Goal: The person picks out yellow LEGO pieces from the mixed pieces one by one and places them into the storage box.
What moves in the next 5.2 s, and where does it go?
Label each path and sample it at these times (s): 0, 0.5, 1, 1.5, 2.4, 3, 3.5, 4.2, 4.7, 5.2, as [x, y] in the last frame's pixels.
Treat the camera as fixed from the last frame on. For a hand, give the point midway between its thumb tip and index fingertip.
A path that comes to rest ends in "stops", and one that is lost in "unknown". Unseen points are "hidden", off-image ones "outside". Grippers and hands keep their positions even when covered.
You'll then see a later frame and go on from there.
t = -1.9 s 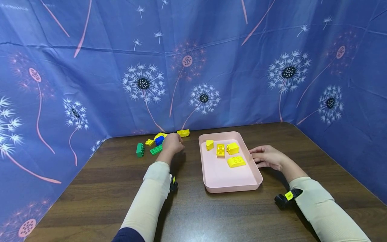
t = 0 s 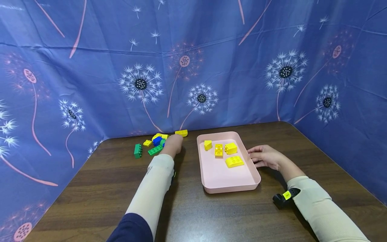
small narrow yellow LEGO plate: hidden [186, 134] [197, 136] [216, 147] [220, 177] stops
left hand: [182, 148] [186, 142] [201, 139] [220, 150] [225, 180] [224, 176] [213, 161] [184, 139] [182, 137] [177, 146]

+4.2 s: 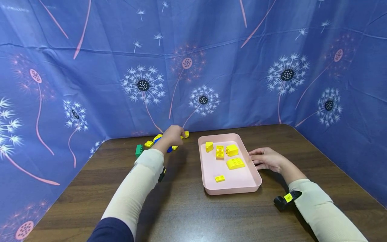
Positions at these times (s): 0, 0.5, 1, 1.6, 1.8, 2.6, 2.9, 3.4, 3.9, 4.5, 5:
square yellow LEGO piece: [175, 147] [175, 147] [179, 146] [183, 146] [184, 146] [201, 145] [209, 148] [218, 168] stops
left hand: [186, 140] [184, 138] [178, 147] [181, 150] [186, 149] [209, 149] [217, 153] [224, 175] [225, 176] [217, 153] [193, 140]

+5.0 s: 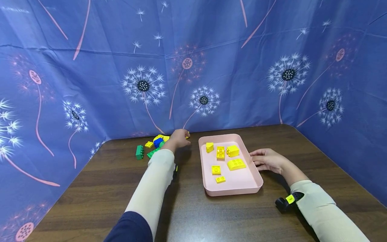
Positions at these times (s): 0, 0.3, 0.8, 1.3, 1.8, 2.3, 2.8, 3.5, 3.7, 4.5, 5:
long yellow LEGO brick: [187, 136] [187, 136] [187, 135] [187, 138] [189, 143] [194, 142] [205, 142] [210, 155] stops
left hand: [193, 141] [188, 140] [190, 139] [188, 143] [191, 147] [196, 146] [208, 144] [216, 154] [217, 156] [213, 149] [188, 138]

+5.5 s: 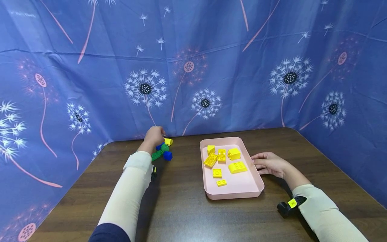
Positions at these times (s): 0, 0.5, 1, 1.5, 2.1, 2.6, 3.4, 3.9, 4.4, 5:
flat yellow four-stud LEGO plate: hidden hidden hidden hidden hidden hidden [174, 145] [191, 149] [207, 158] [228, 177]
left hand: [166, 137] [158, 146] [156, 151] [155, 151] [153, 153] [154, 149] [179, 148] [196, 152] [214, 163] [234, 183]

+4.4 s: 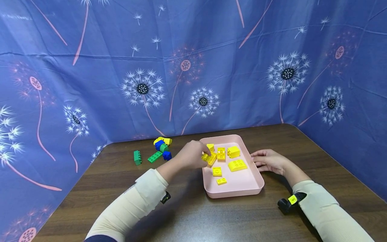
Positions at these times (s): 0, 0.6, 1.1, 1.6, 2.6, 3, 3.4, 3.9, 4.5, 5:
flat yellow four-stud LEGO plate: [206, 157] [227, 176] [233, 184] [232, 186] stops
sloped yellow LEGO brick: [167, 141] [167, 141] [167, 141] [167, 141] [167, 141] [167, 141] [167, 141] [167, 141] [171, 141] [174, 145]
left hand: [213, 162] [233, 181] [241, 189] [239, 191] [218, 158] [196, 142] [182, 135] [171, 136] [172, 144] [175, 147]

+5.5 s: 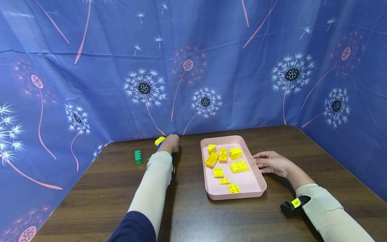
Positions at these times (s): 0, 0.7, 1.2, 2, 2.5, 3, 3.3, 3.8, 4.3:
sloped yellow LEGO brick: [178, 146] [180, 147] [184, 146] [207, 153] [227, 166] [244, 180] [246, 182] [248, 184] [245, 185]
left hand: [179, 149] [182, 149] [189, 148] [213, 157] [233, 170] [250, 184] [251, 187] [255, 190] [254, 176]

